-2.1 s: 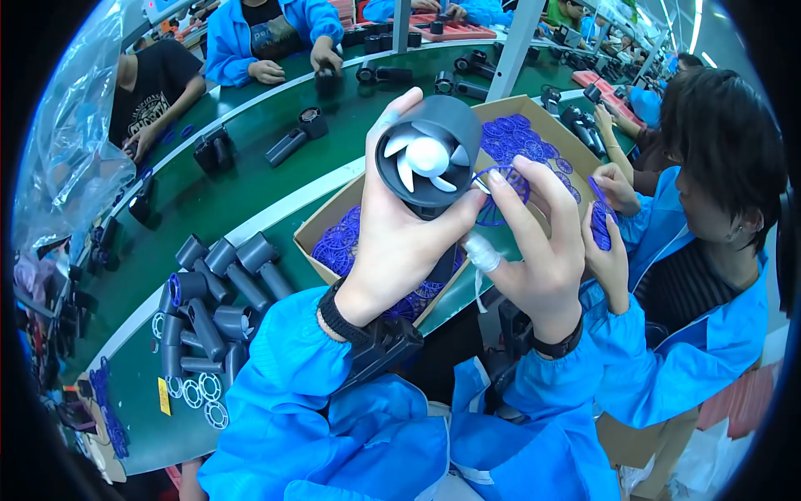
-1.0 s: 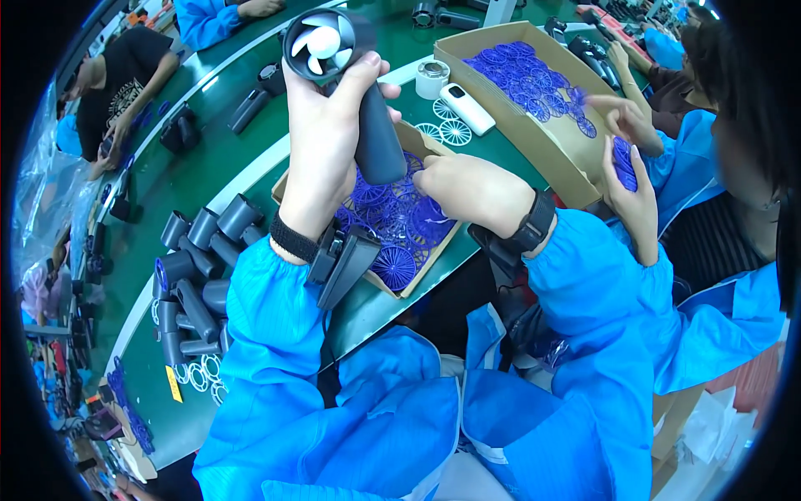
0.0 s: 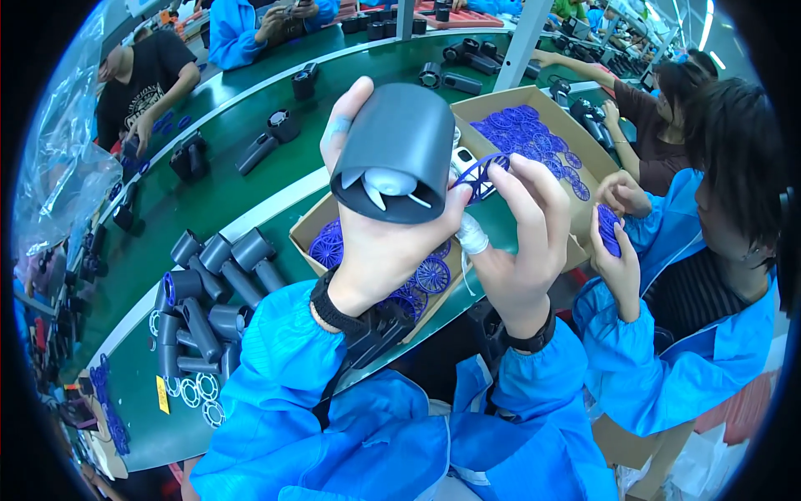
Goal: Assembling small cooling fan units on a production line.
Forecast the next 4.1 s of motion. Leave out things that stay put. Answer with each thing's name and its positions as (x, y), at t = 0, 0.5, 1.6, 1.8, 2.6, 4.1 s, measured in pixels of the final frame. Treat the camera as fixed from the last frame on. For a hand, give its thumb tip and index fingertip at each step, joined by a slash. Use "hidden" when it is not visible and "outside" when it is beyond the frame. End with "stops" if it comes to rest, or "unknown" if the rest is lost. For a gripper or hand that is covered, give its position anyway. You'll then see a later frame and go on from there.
dark grey handheld fan: (394, 163) (418, 171) (465, 181) (465, 182) (439, 203) hidden
purple round fan grille: (483, 178) (496, 181) (467, 181) (467, 183) (468, 214) hidden
left hand: (467, 199)/(369, 84) (469, 197)/(396, 95) (473, 219)/(451, 133) (470, 219)/(448, 135) (457, 204)/(466, 119) (351, 42)/(343, 46)
right hand: (456, 212)/(494, 170) (477, 204)/(506, 161) (473, 225)/(467, 180) (470, 225)/(468, 179) (499, 200)/(483, 149) (394, 290)/(379, 281)

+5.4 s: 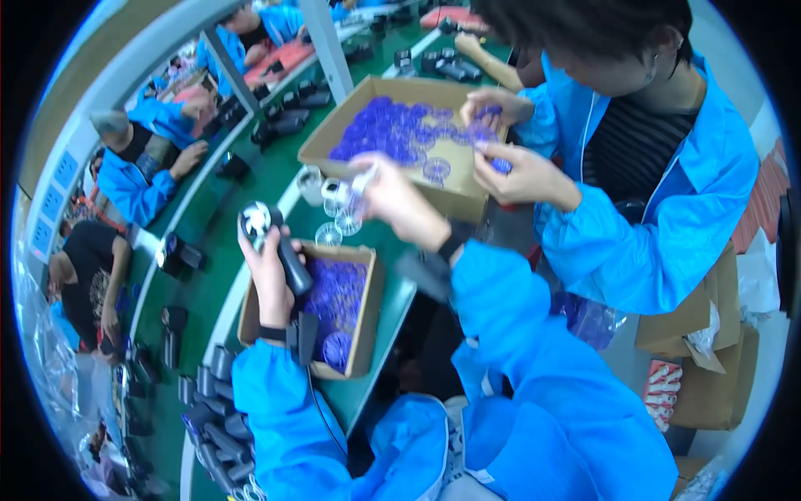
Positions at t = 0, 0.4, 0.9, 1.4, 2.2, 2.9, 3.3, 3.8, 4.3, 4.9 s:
dark grey handheld fan: (273, 245) (263, 224) (296, 207) (295, 214) (307, 208) (331, 195) (329, 192) (330, 203) (313, 206) (329, 206)
purple round fan grille: (359, 178) (301, 209) (309, 213) (304, 220) (302, 201) (274, 221) (274, 216) (271, 215) (268, 213) (280, 219)
left hand: (273, 230)/(246, 217) (259, 223)/(213, 205) (291, 231)/(207, 196) (278, 237)/(222, 208) (283, 227)/(239, 200) (305, 243)/(249, 198) (299, 247)/(242, 201) (301, 249)/(246, 201) (290, 244)/(239, 193) (274, 238)/(248, 197)
right hand: (352, 181)/(346, 168) (303, 206)/(297, 192) (309, 221)/(301, 195) (318, 234)/(288, 201) (311, 242)/(283, 200) (298, 244)/(262, 217) (300, 241)/(263, 216) unknown

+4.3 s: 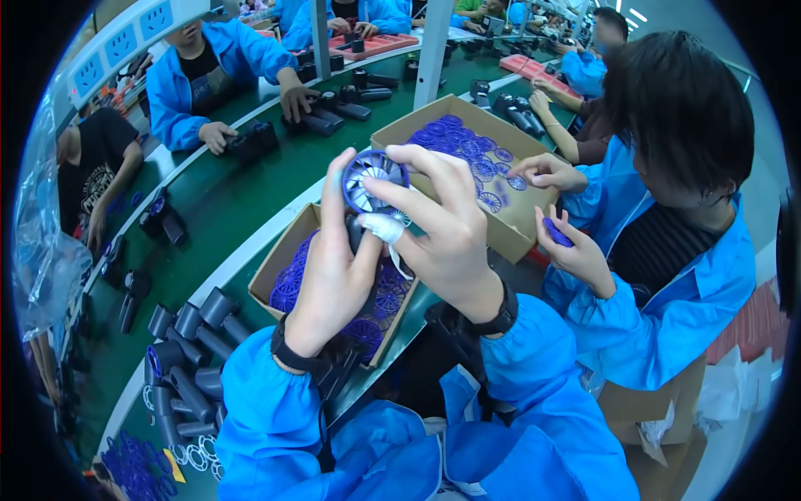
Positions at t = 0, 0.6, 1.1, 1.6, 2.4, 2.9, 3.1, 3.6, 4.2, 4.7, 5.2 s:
dark grey handheld fan: (372, 194) (385, 200) (263, 168) (196, 191) stops
purple round fan grille: (376, 183) (378, 194) (273, 163) hidden hidden hidden hidden hidden hidden hidden hidden
large shallow cardboard box: (469, 169) (469, 169) (469, 169) (477, 166) (479, 169) (357, 144) (325, 125) (292, 114) (202, 98) stops
small cardboard box of purple grilles: (335, 286) (335, 286) (335, 286) (335, 286) (335, 286) (335, 286) (335, 286) (335, 286) (348, 282) (485, 197) (474, 196)
left hand: (375, 222)/(347, 149) (364, 209)/(350, 157) (266, 189)/(253, 158) (374, 141)/(358, 143) (341, 273)/(339, 244) (349, 269)/(349, 250) (354, 268)/(354, 251) (358, 263)/(358, 251) (351, 258)/(354, 247) (319, 235)/(324, 233) (334, 248)/(337, 247)
right hand: (380, 217)/(376, 177) (388, 194)/(383, 151) (384, 255)/(371, 233) (526, 279)/(538, 261) (548, 242)/(541, 231) (472, 170)/(463, 163) (407, 128)/(404, 132) (313, 122)/(346, 120) (395, 243)/(391, 227) (529, 196)/(526, 185) (487, 216)/(478, 200)

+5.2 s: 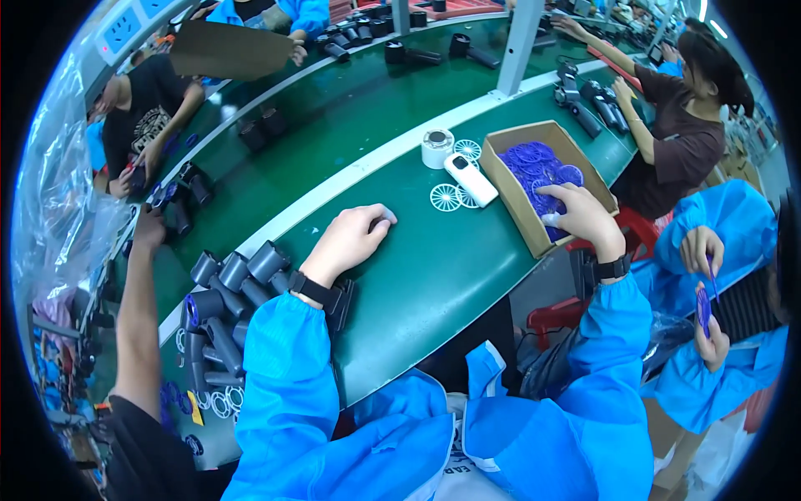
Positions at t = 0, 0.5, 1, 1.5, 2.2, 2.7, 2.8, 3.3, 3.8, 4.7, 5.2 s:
dark grey handheld fan: (411, 54) (405, 55) (388, 61) (414, 72) (480, 151) (489, 162) (490, 171) (518, 179) stops
purple round fan grille: hidden hidden hidden (540, 180) (546, 197) (553, 218) (552, 181) (539, 158) (540, 164) stops
left hand: (386, 220)/(389, 218) (398, 70)/(402, 67) (410, 67)/(397, 60) (420, 70)/(395, 63) (515, 192)/(500, 149) (527, 197)/(511, 129) (523, 186)/(487, 109) (532, 202)/(499, 96) (537, 207)/(510, 105) (540, 211)/(505, 113) (539, 220)/(509, 111)
right hand: (558, 208)/(550, 188) (541, 235)/(528, 209) (548, 209)/(545, 191) (551, 182)/(550, 166) (547, 203)/(550, 180) (588, 221)/(542, 191) (555, 217)/(555, 160) (516, 197)/(538, 145) (515, 204)/(540, 154) (519, 200)/(544, 155) (516, 208)/(534, 163)

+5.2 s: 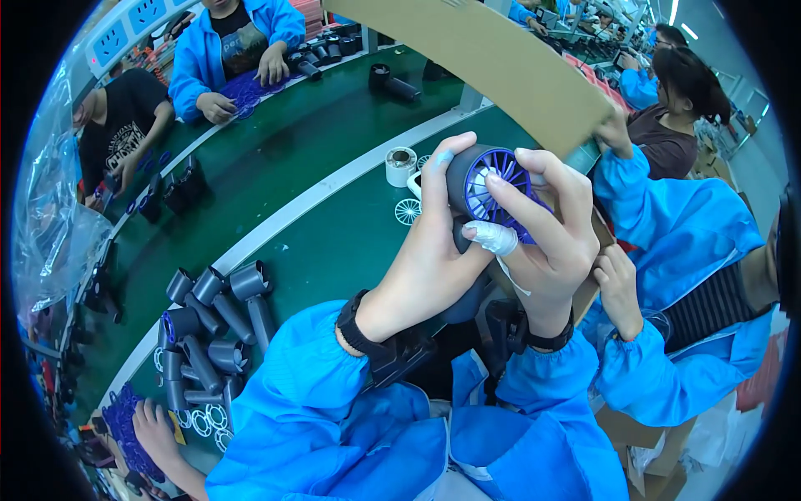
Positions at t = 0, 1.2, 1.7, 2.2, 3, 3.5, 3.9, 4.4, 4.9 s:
dark grey handheld fan: (479, 204) (498, 290) (433, 248) (247, 135) stops
dark grey handheld fan: (393, 83) (393, 83) (393, 83) (393, 83) (360, 94) (305, 171) (329, 177) (287, 162) (228, 141)
purple round fan grille: (498, 187) (519, 269) (460, 212) hidden hidden hidden hidden hidden hidden
purple round fan grille: hidden hidden hidden hidden hidden hidden hidden (317, 152) (310, 111)
left hand: (499, 236)/(468, 133) (510, 290)/(513, 210) (432, 198)/(447, 185) (375, 192)/(375, 190) (389, 192)/(382, 186) (307, 154)/(318, 152) (341, 160)/(317, 152) (293, 145)/(277, 148) (287, 129)/(186, 124)
right hand: (475, 226)/(492, 183) (538, 282)/(526, 224) (493, 221)/(472, 198) (420, 213)/(406, 199) (370, 120)/(357, 106) (396, 266)/(381, 234) (381, 276)/(357, 268) (322, 162)/(306, 151) (310, 123)/(297, 106)

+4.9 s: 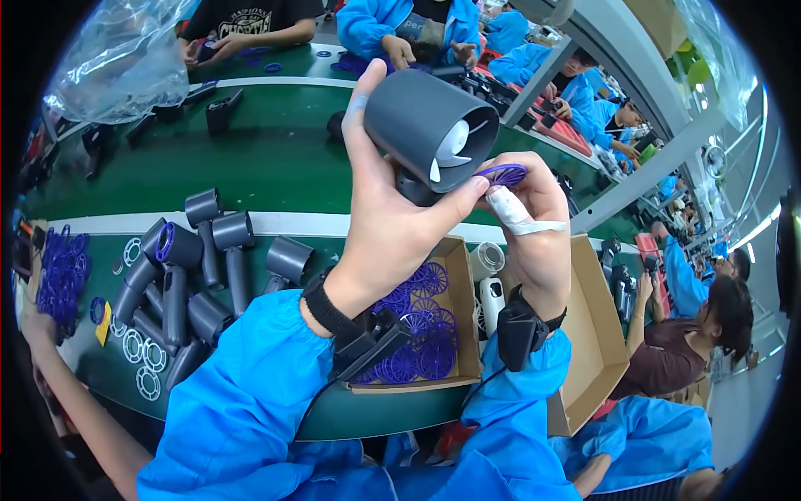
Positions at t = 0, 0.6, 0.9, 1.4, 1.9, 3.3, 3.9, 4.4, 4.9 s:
dark grey handheld fan: (428, 140) (443, 175) (459, 186) (389, 135) (351, 153) (367, 163) (410, 174) (399, 168) (401, 167)
purple round fan grille: (499, 177) (500, 161) (486, 165) (465, 140) (453, 142) (445, 142) (426, 123) (415, 125) (413, 120)
left hand: (486, 185)/(382, 67) (481, 184)/(428, 90) (489, 199)/(456, 95) (409, 181)/(407, 123) (375, 175)/(360, 138) (378, 104)/(384, 99) (381, 98)/(441, 110) (386, 106)/(379, 89) (416, 135)/(383, 90)
right hand: (492, 189)/(489, 160) (482, 198)/(505, 150) (465, 205)/(494, 156) (444, 181)/(467, 163) (430, 184)/(451, 175) (415, 174)/(453, 114) (432, 141)/(472, 101) (455, 137)/(453, 109) (462, 137)/(464, 123)

